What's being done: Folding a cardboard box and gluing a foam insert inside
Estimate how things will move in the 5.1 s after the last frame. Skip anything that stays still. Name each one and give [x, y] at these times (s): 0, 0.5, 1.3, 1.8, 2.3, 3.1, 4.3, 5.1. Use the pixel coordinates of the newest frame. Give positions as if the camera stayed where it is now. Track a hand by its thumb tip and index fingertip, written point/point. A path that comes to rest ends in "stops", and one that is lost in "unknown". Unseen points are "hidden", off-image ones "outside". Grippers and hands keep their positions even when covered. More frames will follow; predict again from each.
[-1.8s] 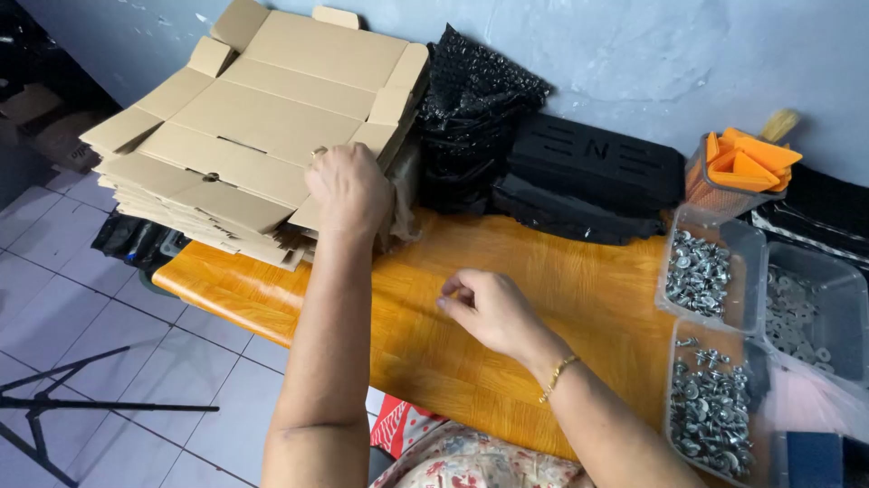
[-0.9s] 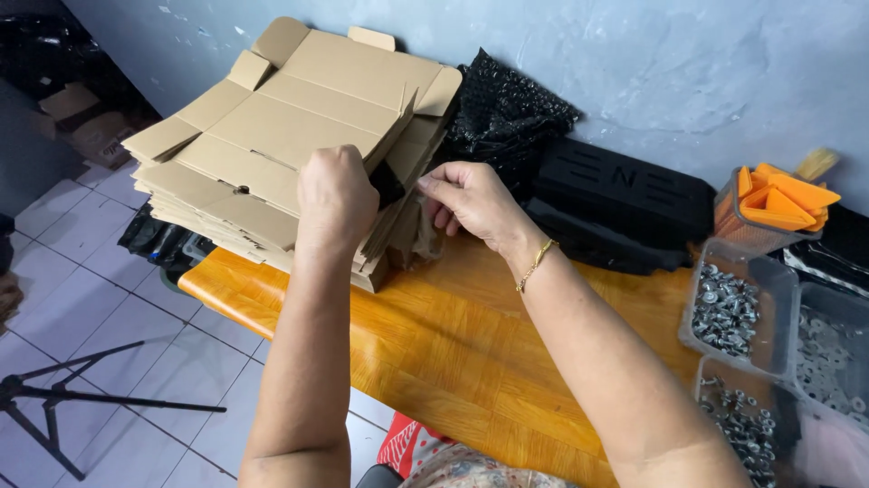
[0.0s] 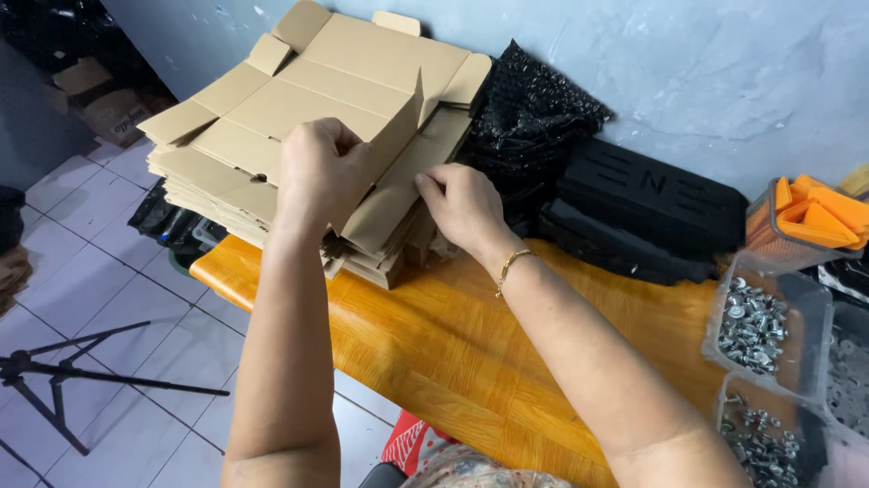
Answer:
flat cardboard box blank: [310, 111] [342, 108] [432, 145] [545, 216] [587, 263] [579, 291] [579, 299] [579, 299]
small paintbrush with orange-tipped handle: [853, 186] [853, 186] [853, 186] [853, 186] [853, 186] [853, 186] outside outside
left hand: [365, 151]/[363, 157] [404, 154]/[400, 160] [336, 175]/[283, 149] [388, 206]/[360, 205] [444, 284]/[451, 214] [545, 317]/[539, 268] [535, 330]/[531, 283] [538, 329]/[530, 277]
right hand: [421, 177]/[418, 188] [428, 168]/[420, 149] [555, 221]/[557, 170] [676, 350]/[699, 303] [695, 377]/[755, 313] [544, 365]/[582, 328] [857, 168]/outside outside

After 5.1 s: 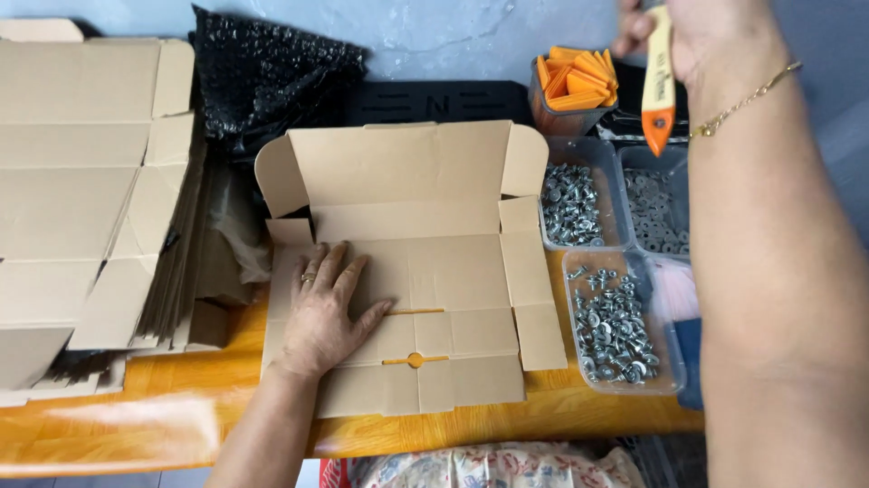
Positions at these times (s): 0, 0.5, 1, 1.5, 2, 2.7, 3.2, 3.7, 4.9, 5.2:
small paintbrush with orange-tipped handle: [659, 65] [458, 280] [377, 250] [457, 229] [409, 241] [325, 262] [304, 263] [282, 337] [360, 308] [291, 395]
left hand: [392, 308]/[364, 260] [373, 301]/[350, 269] [350, 290]/[323, 257] [347, 292]/[322, 256] [328, 319]/[292, 292] [289, 298]/[272, 292] [278, 298]/[275, 290] [270, 299]/[276, 290] [282, 301]/[273, 289] [283, 300]/[274, 289]
right hand: outside/[587, 7] [500, 290]/[494, 280] [402, 253]/[396, 237] [459, 223]/[458, 222] [456, 240]/[467, 243] [341, 268]/[332, 263] [308, 282]/[298, 280] [297, 325]/[287, 317] [367, 296]/[365, 298] [301, 369]/[293, 370]

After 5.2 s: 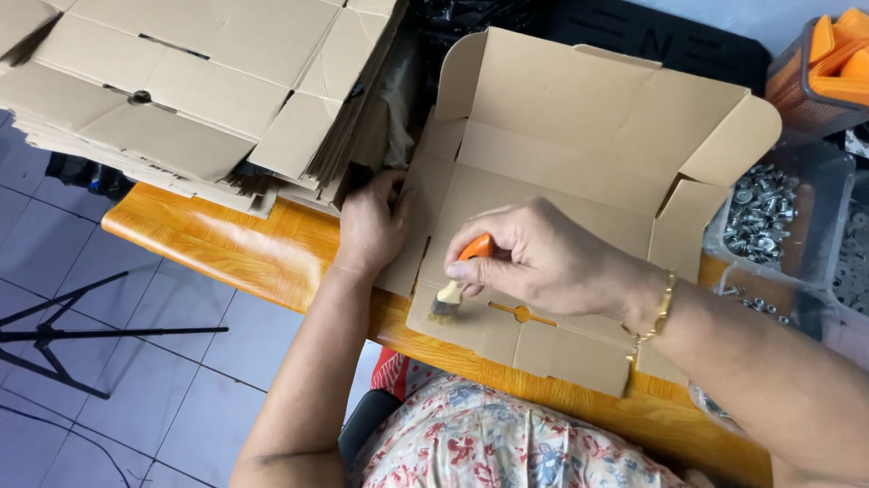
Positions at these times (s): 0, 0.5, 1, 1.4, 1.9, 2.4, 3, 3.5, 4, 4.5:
small paintbrush with orange-tipped handle: [459, 278] [477, 195] [588, 259] [634, 210] [673, 192] [583, 242] [641, 178] [652, 167] [549, 158] [541, 157]
left hand: [413, 193]/[407, 180] [413, 195]/[407, 181] [412, 196]/[406, 181] [416, 203]/[406, 187] [502, 313]/[493, 224] [500, 315]/[490, 222] [499, 313]/[482, 216] [498, 318]/[481, 218] [498, 317]/[481, 217] [430, 240]/[433, 189]
right hand: [452, 259]/[442, 258] [461, 214]/[449, 206] [574, 268]/[575, 276] [632, 226]/[624, 225] [649, 218]/[662, 226] [567, 251]/[582, 255] [596, 193]/[595, 194] [623, 184]/[645, 190] [542, 168]/[546, 168] [530, 170]/[533, 169]

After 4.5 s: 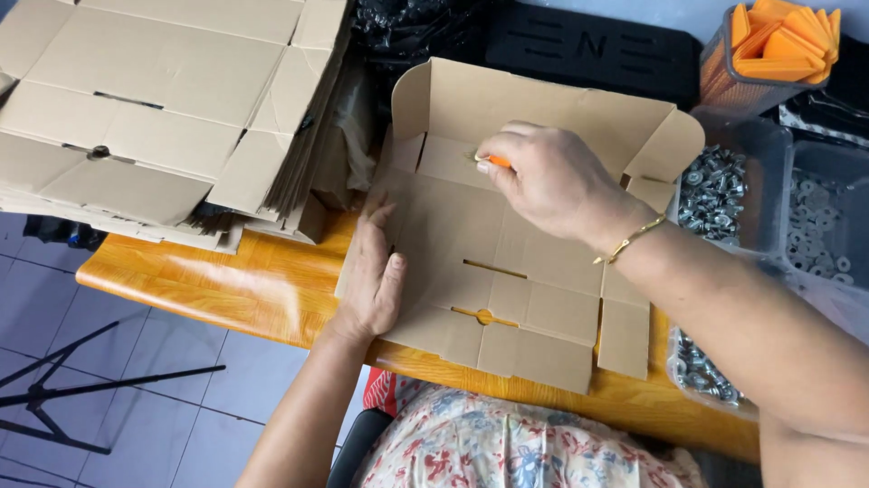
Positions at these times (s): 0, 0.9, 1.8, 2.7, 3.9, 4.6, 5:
small paintbrush with orange-tipped handle: [487, 160] [434, 245] [547, 201] [515, 164] [510, 158] [574, 342] [554, 327]
left hand: [393, 252]/[393, 203] [352, 241]/[381, 196] [439, 269]/[429, 219] [458, 275]/[439, 218] [451, 271]/[432, 214] [462, 280]/[434, 210] [463, 279]/[435, 210]
right hand: [479, 174]/[482, 173] [437, 247]/[423, 240] [543, 208]/[550, 211] [510, 187]/[519, 193] [498, 174]/[508, 177] [561, 322]/[566, 335] [547, 315]/[553, 330]

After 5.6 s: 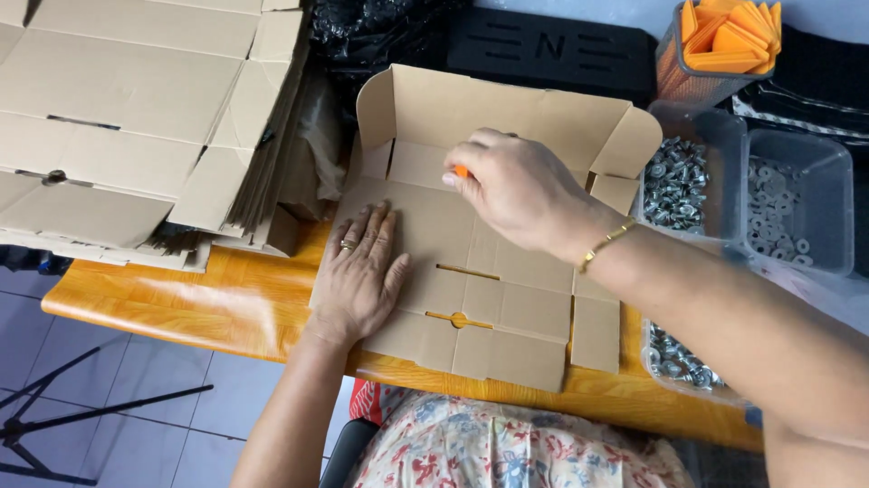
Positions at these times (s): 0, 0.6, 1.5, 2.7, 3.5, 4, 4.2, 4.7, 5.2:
small paintbrush with orange-tipped handle: [459, 172] [373, 224] [495, 358] [583, 339] [455, 249] [409, 212] [487, 176] [491, 180] [516, 192]
left hand: [411, 259]/[394, 213] [343, 234]/[370, 220] [378, 240]/[382, 219] [408, 264]/[387, 245] [430, 366]/[436, 287] [449, 346]/[431, 284] [431, 332]/[428, 278] [438, 218]/[431, 158] [437, 219]/[423, 162]
right hand: [448, 185]/[445, 178] [373, 226]/[390, 240] [508, 356]/[495, 343] [569, 330]/[576, 330] [463, 278]/[455, 261] [409, 229]/[394, 215] [482, 192]/[475, 193] [485, 200]/[480, 192] [516, 209]/[511, 203]

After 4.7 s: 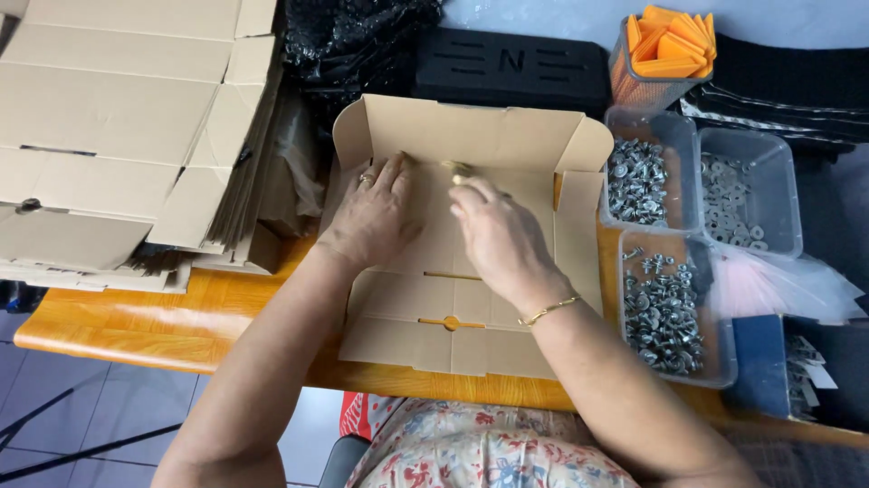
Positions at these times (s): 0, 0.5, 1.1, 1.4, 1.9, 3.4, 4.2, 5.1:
small paintbrush with orange-tipped handle: [464, 186] [489, 196] [517, 270] [513, 292] [496, 300] [400, 202] [458, 287] [529, 320]
left hand: [418, 228]/[407, 171] [417, 228]/[400, 175] [414, 222]/[400, 174] [417, 224]/[401, 177] [417, 222]/[401, 176] [350, 176]/[385, 166] [384, 189]/[395, 181] [424, 244]/[395, 179]
right hand: [461, 205]/[456, 198] [490, 212]/[486, 207] [501, 270]/[503, 263] [507, 291]/[523, 301] [489, 293]/[478, 287] [404, 214]/[385, 194] [451, 299]/[439, 290] [520, 316]/[527, 316]

